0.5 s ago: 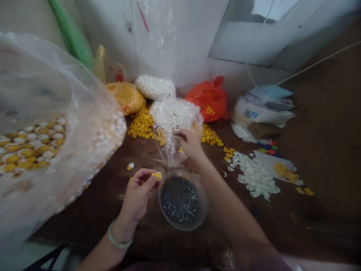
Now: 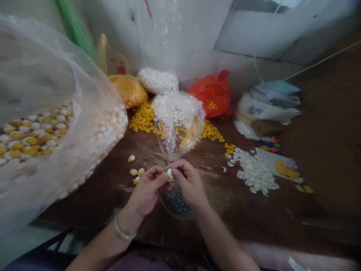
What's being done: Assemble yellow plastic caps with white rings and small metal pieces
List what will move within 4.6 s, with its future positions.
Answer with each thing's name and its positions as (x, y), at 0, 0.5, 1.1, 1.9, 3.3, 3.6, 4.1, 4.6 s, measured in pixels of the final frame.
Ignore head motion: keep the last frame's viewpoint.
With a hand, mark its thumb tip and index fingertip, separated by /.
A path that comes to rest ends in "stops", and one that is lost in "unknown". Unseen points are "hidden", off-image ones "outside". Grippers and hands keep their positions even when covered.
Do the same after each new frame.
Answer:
yellow cap with white ring: (170, 178) (168, 178) (165, 177) (141, 164) hidden hidden hidden hidden
yellow plastic cap: hidden hidden hidden hidden (152, 161) (164, 186) (167, 187) (171, 185)
left hand: (170, 174)/(165, 174) (168, 173)/(164, 174) (171, 179)/(164, 175) (144, 166)/(142, 165) (153, 162)/(151, 157) (164, 187)/(162, 179) (170, 188)/(165, 182) (170, 185)/(165, 180)
right hand: (172, 168)/(171, 169) (173, 175)/(165, 174) (170, 176)/(168, 177) (172, 178)/(170, 177) (174, 176)/(174, 180) (168, 177)/(167, 182) (170, 178)/(168, 185) (177, 179)/(166, 181)

